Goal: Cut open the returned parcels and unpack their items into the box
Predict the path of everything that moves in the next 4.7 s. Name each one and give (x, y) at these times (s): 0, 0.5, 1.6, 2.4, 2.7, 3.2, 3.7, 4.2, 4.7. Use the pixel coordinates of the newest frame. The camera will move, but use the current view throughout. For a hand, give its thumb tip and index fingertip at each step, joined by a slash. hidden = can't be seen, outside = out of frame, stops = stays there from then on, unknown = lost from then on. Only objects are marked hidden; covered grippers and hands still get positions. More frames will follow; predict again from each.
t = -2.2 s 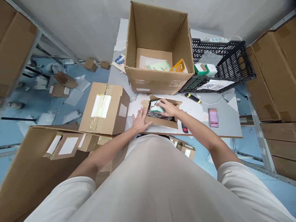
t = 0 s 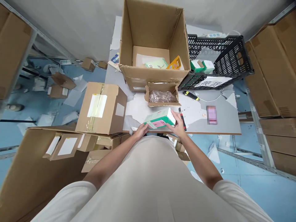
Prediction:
green and white product box: (160, 119) (160, 121) (161, 125) (161, 124) (161, 123) (159, 122) (162, 128) (165, 129) (165, 129)
white thermos bottle: hidden hidden hidden (161, 120) (161, 120) (160, 122) (166, 105) (170, 101) (170, 101)
left hand: (148, 122)/(151, 121) (159, 129)/(159, 114) (156, 129)/(161, 115) (160, 126)/(159, 120) (163, 130)/(158, 115) (162, 128)/(159, 115) (165, 135)/(153, 111) (159, 117)/(163, 111) (168, 122)/(160, 110)
right hand: (166, 123)/(170, 110) (164, 128)/(159, 117) (166, 128)/(160, 124) (170, 125)/(167, 121) (166, 124)/(163, 122) (164, 125)/(159, 121) (174, 89)/(174, 86) (181, 80)/(176, 79) (181, 82)/(179, 79)

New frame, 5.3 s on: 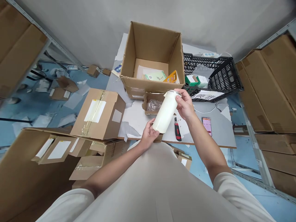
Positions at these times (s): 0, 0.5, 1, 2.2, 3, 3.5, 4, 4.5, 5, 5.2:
green and white product box: (158, 138) (158, 138) (158, 138) (155, 132) (153, 130) (157, 132) (156, 133) (156, 130) stops
white thermos bottle: (166, 112) (165, 113) (163, 112) (164, 124) (156, 128) hidden hidden hidden hidden hidden
left hand: (158, 130)/(156, 120) (149, 124)/(157, 124) (148, 126)/(155, 124) (158, 136)/(156, 122) (156, 137)/(149, 119) (153, 147)/(156, 129) (149, 148)/(156, 127) (154, 137)/(152, 122) (154, 138)/(155, 125) (152, 120)/(154, 113)
right hand: (176, 97)/(175, 92) (181, 98)/(178, 94) (183, 96)/(176, 95) (173, 125)/(177, 118) (154, 131)/(156, 128) (162, 141)/(157, 132) (162, 139)/(157, 135) (159, 129)/(156, 124) (158, 138)/(158, 128) (159, 136)/(158, 128)

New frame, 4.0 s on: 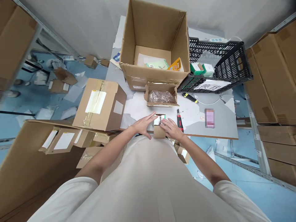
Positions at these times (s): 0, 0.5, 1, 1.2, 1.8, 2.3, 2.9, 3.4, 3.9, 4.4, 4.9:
small cardboard mailer box with bubble wrap: (161, 96) (161, 96) (161, 96) (161, 96) (166, 90) (168, 86) (167, 86) (159, 100) (154, 106) (157, 103) (178, 114)
green and white product box: (159, 124) (159, 122) (160, 121) (160, 120) (261, 62) (214, 71) stops
left hand: (152, 139)/(158, 118) (157, 128)/(155, 113) (156, 128)/(158, 116) (155, 111)/(157, 103) (151, 107)/(155, 104) (152, 105)/(154, 103) (151, 107)/(150, 99) (147, 113)/(145, 105) (146, 122)/(142, 108) (150, 119)/(144, 108) (155, 117)/(153, 113)
right hand: (165, 130)/(160, 126) (162, 120)/(158, 115) (160, 129)/(160, 119) (161, 127)/(161, 119) (258, 72)/(287, 63) (213, 71)/(220, 72) (205, 90)/(215, 82) (171, 112)/(172, 107) (163, 124)/(172, 114) (163, 120)/(171, 114) (175, 124)/(180, 114)

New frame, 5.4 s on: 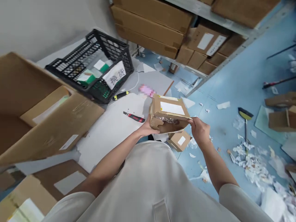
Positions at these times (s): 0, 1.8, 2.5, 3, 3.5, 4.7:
taped cardboard parcel with white labels: (44, 194) (40, 217) (91, 148) (104, 134) (107, 132) (104, 139)
right hand: (189, 121)/(188, 122) (34, 197)/(13, 189) (107, 135)/(105, 125) (123, 126)/(123, 116) (128, 128)/(126, 123) unknown

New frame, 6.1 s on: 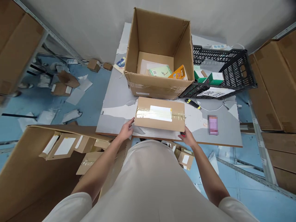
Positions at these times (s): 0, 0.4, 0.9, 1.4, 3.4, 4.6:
red and black utility knife: (183, 133) (183, 133) (183, 133) hidden hidden (151, 110)
left hand: (136, 127)/(136, 118) (139, 120)/(138, 117) (141, 108)/(139, 114) (138, 132)/(138, 124) (150, 125)/(151, 118) (150, 124)/(151, 118)
right hand: (178, 134)/(179, 123) (181, 123)/(179, 123) (179, 112)/(178, 118) (175, 135)/(176, 127) unknown

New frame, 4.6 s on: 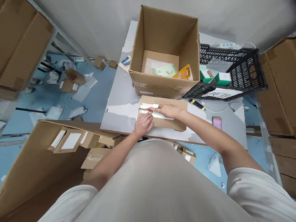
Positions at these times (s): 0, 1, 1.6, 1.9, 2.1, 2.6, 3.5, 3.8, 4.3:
red and black utility knife: (155, 110) (205, 118) (195, 127) (197, 124) (196, 127) (196, 135) (190, 130) (186, 117) (186, 124)
left hand: (153, 123)/(154, 117) (152, 123)/(154, 117) (158, 128)/(154, 108) (159, 128)/(153, 108) (159, 128)/(154, 108) (158, 128)/(155, 109) (145, 100)/(145, 97) (138, 123)/(136, 124) (147, 119)/(145, 115)
right hand: (163, 111)/(150, 109) (216, 122)/(200, 117) (196, 128)/(196, 119) (197, 128)/(195, 119) (197, 129)/(194, 121) (196, 138)/(195, 128) (190, 129)/(190, 127) (185, 117)/(186, 115) (185, 126)/(185, 123)

